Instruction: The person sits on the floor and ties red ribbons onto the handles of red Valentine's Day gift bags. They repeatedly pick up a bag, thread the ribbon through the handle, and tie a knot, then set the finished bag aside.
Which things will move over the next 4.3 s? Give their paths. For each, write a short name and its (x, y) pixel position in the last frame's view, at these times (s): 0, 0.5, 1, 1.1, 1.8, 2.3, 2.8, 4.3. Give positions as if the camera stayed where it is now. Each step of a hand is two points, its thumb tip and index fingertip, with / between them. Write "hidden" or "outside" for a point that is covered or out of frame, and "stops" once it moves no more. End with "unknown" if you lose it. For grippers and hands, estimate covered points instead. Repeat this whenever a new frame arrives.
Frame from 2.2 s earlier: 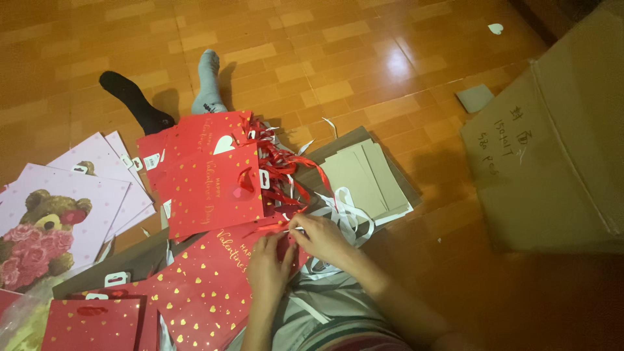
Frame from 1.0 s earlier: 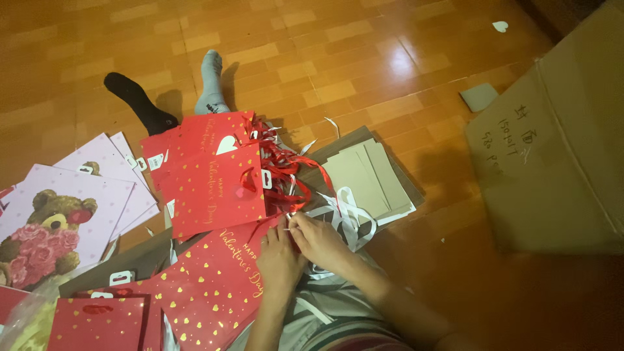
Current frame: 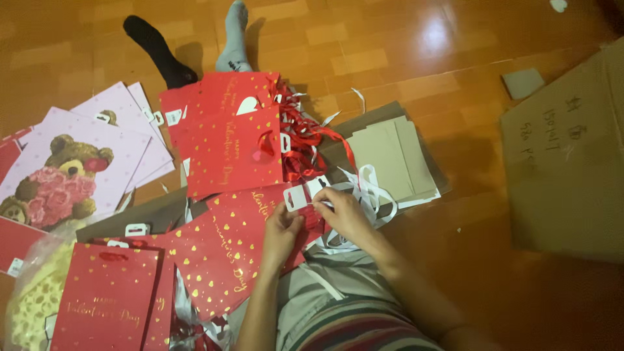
red Valentine's gift bag with gold hearts: (258, 231) (257, 232) (258, 231) (256, 233) (266, 242) (269, 245) (275, 239) (284, 237)
white ribbon handle: (310, 204) (307, 209) (306, 207) (306, 208) (298, 228) (279, 243) (287, 238) (298, 232)
left hand: (301, 218)/(300, 202) (302, 218)/(302, 203) (303, 211)/(306, 204) (304, 210)/(305, 206) (289, 228)/(290, 230) (238, 222)/(244, 216) (277, 205)/(286, 200) (286, 207)/(287, 203)
right hand: (315, 204)/(317, 200) (316, 210)/(318, 206) (312, 206)/(314, 205) (311, 199)/(317, 204) (306, 223)/(299, 208) (310, 224)/(306, 204) (299, 202)/(300, 177) (306, 203)/(305, 199)

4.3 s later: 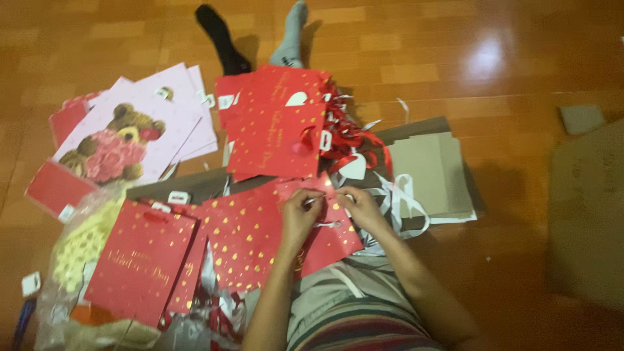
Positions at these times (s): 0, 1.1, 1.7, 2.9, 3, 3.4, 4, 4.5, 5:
red Valentine's gift bag with gold hearts: (312, 226) (311, 221) (311, 225) (307, 220) (309, 221) (314, 221) (303, 224) (297, 237) (286, 148)
white ribbon handle: (327, 223) (327, 223) (330, 226) (342, 229) (345, 225) (374, 184) (349, 208) (336, 171) (323, 135)
left hand: (318, 198)/(320, 194) (329, 197)/(327, 196) (331, 200)/(330, 196) (345, 198)/(342, 192) (348, 201)/(341, 191) (368, 229)/(347, 187) (342, 216)/(332, 186) (368, 263)/(363, 241) (352, 290)/(352, 271)
right hand: (338, 197)/(337, 193) (339, 196)/(336, 197) (340, 197)/(336, 197) (345, 200)/(345, 194) (358, 188)/(357, 186) (396, 177)/(390, 175) (366, 229)/(357, 226) (363, 243)/(357, 234) (347, 156)/(354, 135)

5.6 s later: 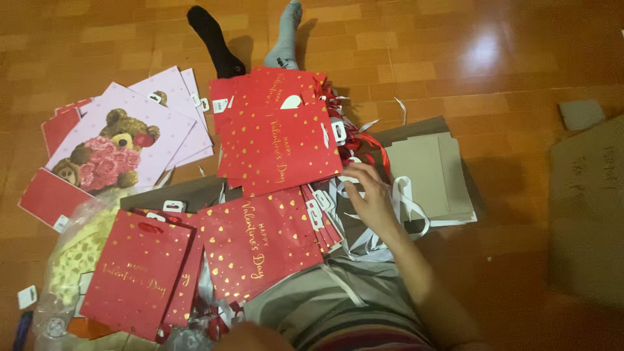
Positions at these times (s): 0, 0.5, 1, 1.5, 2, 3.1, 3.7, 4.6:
red Valentine's gift bag with gold hearts: (263, 239) (273, 222) (287, 221) (314, 215) stops
red ribbon handle: hidden (389, 149) (381, 146) (399, 151) (387, 154) (365, 171) (368, 168) (318, 168)
heart-shaped gift tag: (365, 159) (365, 159) (365, 159) hidden hidden (362, 193) (366, 192) (320, 185)
left hand: (372, 281)/(382, 267) (335, 210)/(309, 174) (339, 205)/(336, 192) (362, 199)/(356, 187) (365, 175)/(367, 154) (339, 191)/(336, 189) (334, 222)/(340, 215) (295, 191)/(293, 186)
right hand: (347, 185)/(345, 173) (380, 172)/(380, 161) (366, 167)/(368, 145) (406, 144)/(404, 143) (381, 163)/(376, 163) (364, 177)/(360, 176) (365, 176)/(363, 175) (327, 176)/(325, 157)

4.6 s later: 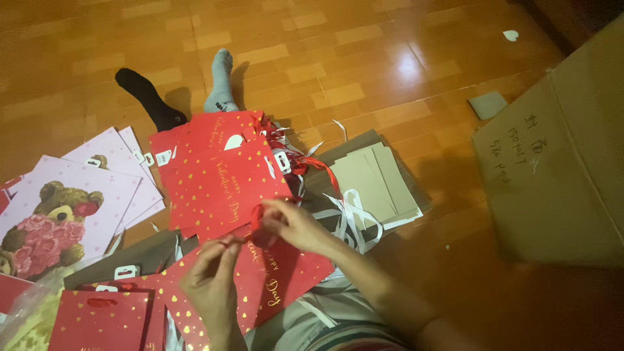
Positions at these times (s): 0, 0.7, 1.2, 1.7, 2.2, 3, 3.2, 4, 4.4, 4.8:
red ribbon handle: (253, 220) (235, 227) (232, 228) (232, 229) (230, 230) (232, 232) (231, 230) (221, 235) stops
heart-shaped gift tag: (263, 235) (244, 239) (241, 240) (241, 241) (241, 241) (247, 239) (246, 238) (236, 241) stops
left hand: (234, 249)/(231, 246) (284, 250)/(283, 240) (283, 240)/(284, 235) (282, 240)/(279, 233) (282, 240)/(279, 235) (300, 244)/(298, 235) (300, 240)/(299, 236) (292, 244)/(287, 248) (294, 249)/(288, 251) (290, 249)/(286, 254)
right hand: (267, 224)/(262, 207) (304, 249)/(306, 221) (308, 240)/(309, 214) (302, 248)/(301, 224) (308, 258)/(315, 253) (323, 236)/(319, 231) (322, 237)/(316, 230) (310, 247)/(302, 233) (310, 250)/(301, 235) (309, 252)/(300, 238)

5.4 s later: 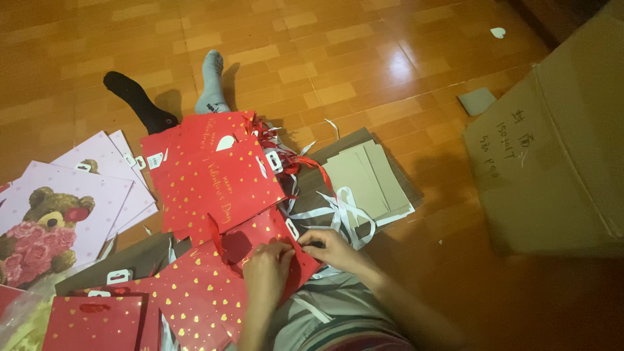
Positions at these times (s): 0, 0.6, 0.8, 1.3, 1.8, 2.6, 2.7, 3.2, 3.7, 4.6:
red ribbon handle: (218, 241) (223, 240) (225, 239) (242, 285) (320, 226) (301, 229) (293, 241) (296, 240) (297, 231) (285, 246)
heart-shaped gift tag: (235, 245) (238, 239) (240, 236) (243, 251) (260, 251) (295, 244) (294, 246) (298, 243) (302, 234) (292, 242)
left hand: (292, 251)/(288, 249) (298, 249)/(292, 248) (298, 253)/(289, 239) (293, 248)/(287, 233) (266, 261)/(256, 241) (283, 244)/(285, 233) (280, 238)/(284, 230) (285, 238)/(286, 228) (280, 240)/(282, 234) (258, 222)/(264, 223)
right hand: (306, 251)/(300, 246) (308, 250)/(305, 246) (312, 241)/(310, 237) (331, 216)/(333, 203) (286, 268)/(281, 233) (306, 228)/(300, 220) (307, 229)/(301, 219) (309, 228)/(307, 232) (317, 221)/(315, 222) (307, 233)/(307, 231)

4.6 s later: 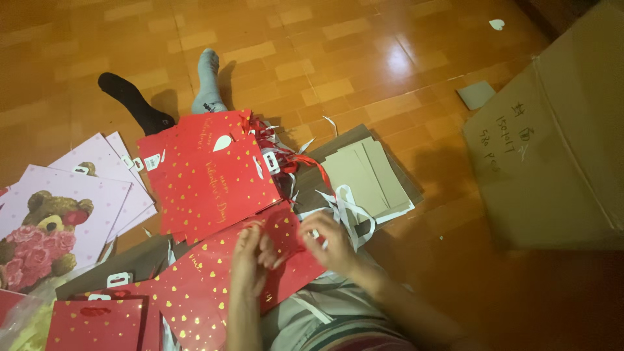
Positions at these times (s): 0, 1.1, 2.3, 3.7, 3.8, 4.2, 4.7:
red ribbon handle: (283, 249) (289, 249) (294, 249) (295, 249) (296, 249) (295, 250) (293, 253)
heart-shaped gift tag: (290, 244) (282, 275) stops
left hand: (255, 225)/(261, 226) (274, 227)/(276, 227) (285, 231)/(283, 226) (288, 239)/(285, 239) stops
right hand: (304, 235)/(304, 233) (301, 233)/(296, 207) (293, 231)/(297, 229) stops

